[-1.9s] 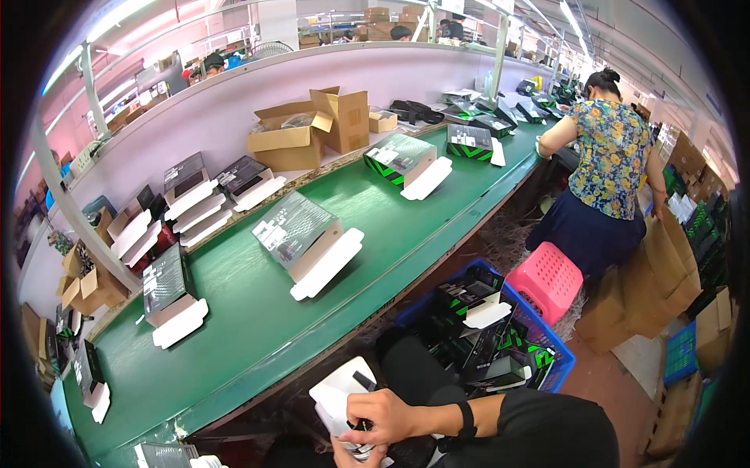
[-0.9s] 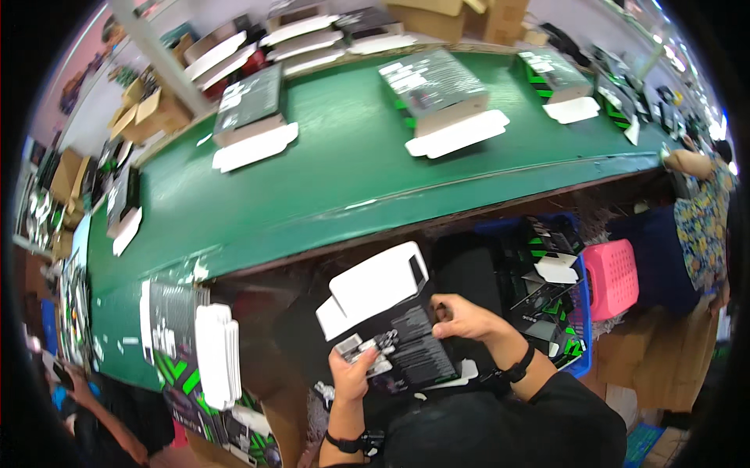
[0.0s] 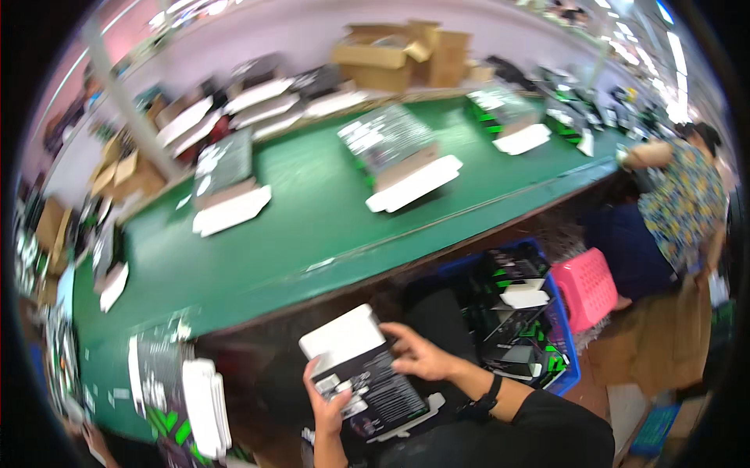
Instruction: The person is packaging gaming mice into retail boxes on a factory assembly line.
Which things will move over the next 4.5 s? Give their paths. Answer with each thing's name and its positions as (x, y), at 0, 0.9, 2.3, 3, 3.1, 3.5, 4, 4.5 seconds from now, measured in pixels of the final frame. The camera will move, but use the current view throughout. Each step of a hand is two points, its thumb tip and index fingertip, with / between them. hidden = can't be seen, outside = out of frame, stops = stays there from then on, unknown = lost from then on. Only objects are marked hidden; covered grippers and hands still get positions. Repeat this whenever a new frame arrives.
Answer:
black and green mouse box: (369, 384) (390, 418) (399, 424) (464, 362) (476, 342) (467, 287) hidden hidden
left hand: (349, 391)/(317, 358) (351, 408)/(347, 400) (344, 414)/(334, 407) (393, 398)/(368, 373) (388, 395)/(365, 372) (338, 406)/(333, 402) (207, 442)/(187, 439) (167, 416)/(151, 418)
right hand: (392, 368)/(384, 325) (394, 373)/(387, 369) (396, 389)/(392, 370) (490, 340)/(504, 308) (501, 323)/(519, 292) (467, 302)/(476, 264) (368, 345)/(359, 323) (363, 366)/(372, 351)

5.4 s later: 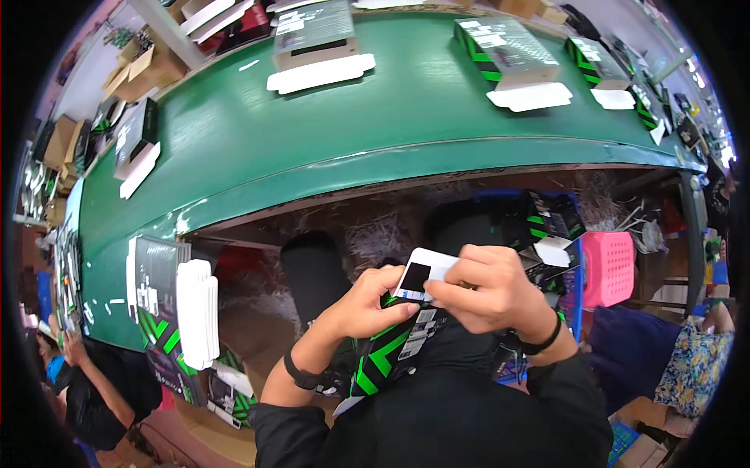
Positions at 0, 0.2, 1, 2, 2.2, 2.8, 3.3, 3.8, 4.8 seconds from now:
black and green mouse box: (396, 337) (397, 339) (385, 321) (337, 321) (344, 325) (334, 314) (346, 315) (336, 307) (337, 299)
white adhesive backing strip: hidden hidden hidden (371, 228) (375, 238) (400, 241) (400, 225) (390, 236) (394, 235)
left hand: (413, 309)/(420, 287) (417, 315)/(427, 288) (378, 297)/(374, 281) (400, 301)/(397, 314) (405, 304)/(400, 316) (396, 306)/(389, 311) (409, 307)/(400, 313) (392, 305)/(385, 309) (383, 302)/(376, 304)
right hand: (448, 301)/(443, 291) (435, 289)/(441, 280) (429, 310)/(455, 297) (381, 233)/(401, 218) (381, 250)/(403, 233) (416, 257)/(432, 251) (414, 234)/(425, 228) (397, 250)/(414, 246) (398, 247)/(416, 236)

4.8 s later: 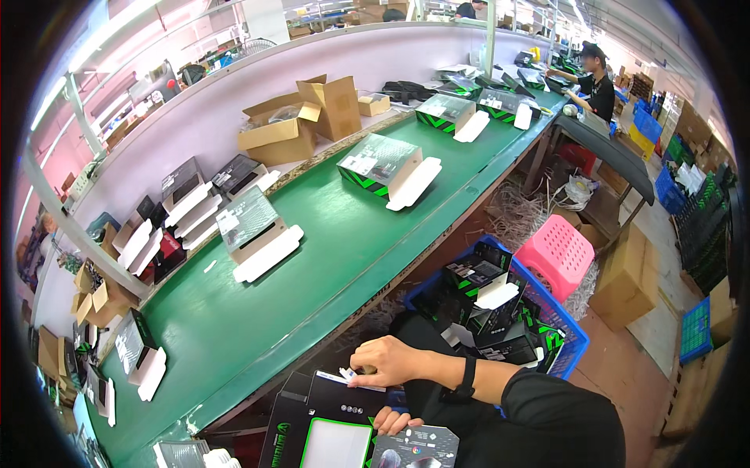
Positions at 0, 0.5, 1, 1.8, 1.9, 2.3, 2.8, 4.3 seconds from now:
black and green mouse box: (340, 439) (342, 438) (318, 459) (365, 445) (374, 437) (375, 422) (347, 398) (366, 425)
white adhesive backing strip: (345, 376) (351, 380) (372, 386) hidden hidden hidden hidden hidden
left hand: (376, 423)/(372, 428) (378, 429)/(377, 422) (352, 429)/(350, 436) (307, 439)/(311, 430) (323, 431)/(324, 425) (362, 449)/(303, 422) (366, 425)/(328, 407) (342, 435)/(323, 424)
right hand: (352, 382)/(362, 367) (359, 390)/(369, 373) (372, 389)/(386, 378) (363, 381)/(368, 364) (362, 411)/(361, 387) (365, 409)/(386, 386) (337, 419)/(352, 407) (377, 405)/(376, 380)

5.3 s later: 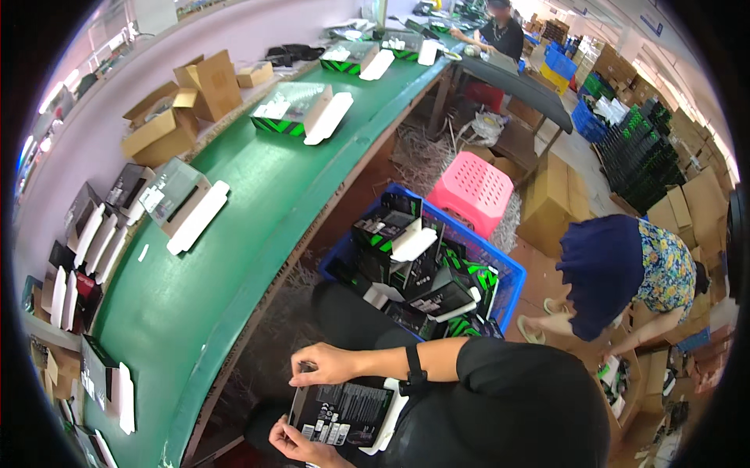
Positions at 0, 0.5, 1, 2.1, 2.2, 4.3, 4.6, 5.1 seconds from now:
black and green mouse box: (346, 415) (343, 413) (346, 412) (452, 248) (453, 250) (470, 252) (470, 252) hidden
black and green mouse box: hidden hidden hidden hidden hidden (180, 427) (320, 424) (344, 428)
left hand: (283, 425)/(279, 420) (292, 434)/(289, 423) (290, 434)/(293, 430) (289, 423)/(285, 422) (291, 426)/(287, 425) outside (286, 448)/(265, 424) (334, 419)/(321, 388)
right hand: (296, 384)/(300, 375) (294, 381)/(297, 384) (309, 398)/(306, 391) (461, 259)/(465, 241) (464, 271)/(463, 255) (309, 361)/(316, 352) (303, 362)/(310, 350) (306, 391)/(300, 380)

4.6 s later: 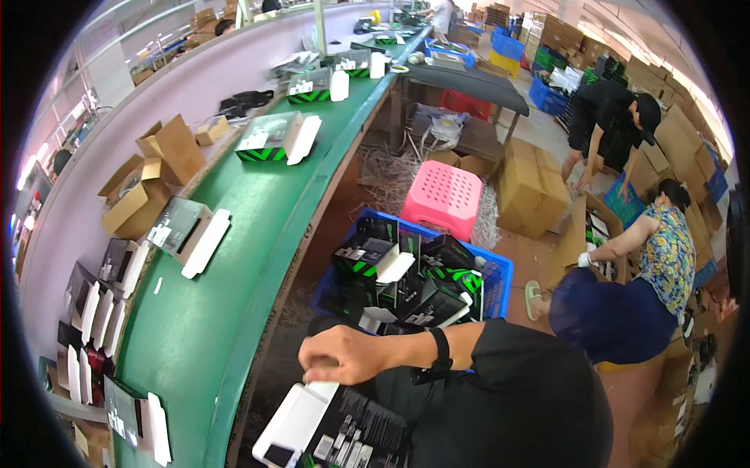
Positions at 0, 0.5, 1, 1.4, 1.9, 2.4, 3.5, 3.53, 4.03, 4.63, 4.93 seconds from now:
black and green mouse box: (337, 435) (361, 433) (376, 438) (365, 424) (370, 426) (343, 438) outside outside outside stops
white adhesive backing strip: hidden hidden hidden hidden hidden hidden (252, 444) (253, 444) (270, 424) (281, 417) (278, 420)
left hand: (311, 465)/(288, 446) (350, 429)/(333, 403) (355, 439)/(339, 414) (334, 438)/(323, 412) (340, 439)/(329, 413) (302, 455)/(291, 436) (330, 445)/(340, 453) (332, 445)/(341, 452) (336, 438)/(343, 445) (343, 445)/(343, 450) (342, 443)/(342, 452)
right hand: (310, 379)/(315, 367) (317, 405)/(310, 394) (328, 427)/(322, 409) (317, 426)/(306, 405) (326, 423)/(316, 408) (323, 426)/(313, 405) (252, 439)/(248, 428) (254, 440)/(250, 429) (303, 463)/(299, 451) (286, 410)/(284, 400) (291, 420)/(285, 406)

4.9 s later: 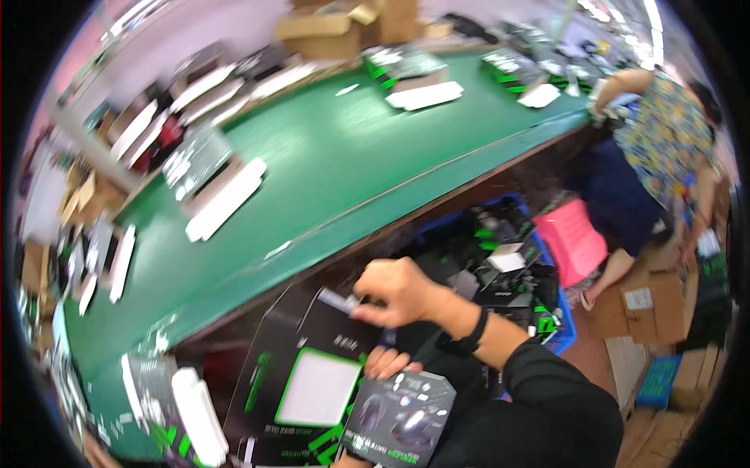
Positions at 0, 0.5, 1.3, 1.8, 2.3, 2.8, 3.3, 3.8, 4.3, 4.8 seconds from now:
black and green mouse box: (319, 388) (311, 361) (353, 355) (374, 361) (364, 351) (335, 363) (363, 364) (352, 370) (359, 368) (366, 370)
white adhesive backing strip: (345, 303) (343, 312) (393, 271) (370, 349) (382, 361) (430, 305) hidden hidden hidden hidden
left hand: (375, 366)/(364, 373) (357, 352)/(357, 351) (310, 372)/(306, 360) (343, 365)/(318, 352) (384, 375)/(308, 342) (322, 373)/(307, 360) (339, 377)/(333, 361) (326, 384)/(325, 368) (336, 368)/(312, 351) (315, 351)/(301, 343)
right hand: (358, 312)/(366, 295) (349, 325)/(366, 319) (390, 283)/(389, 267) (376, 355)/(376, 333) (351, 364)/(376, 347) (375, 314)/(379, 297) (380, 335)/(378, 334) (373, 338)/(375, 308) (372, 343)/(364, 315) (358, 323)/(354, 306)

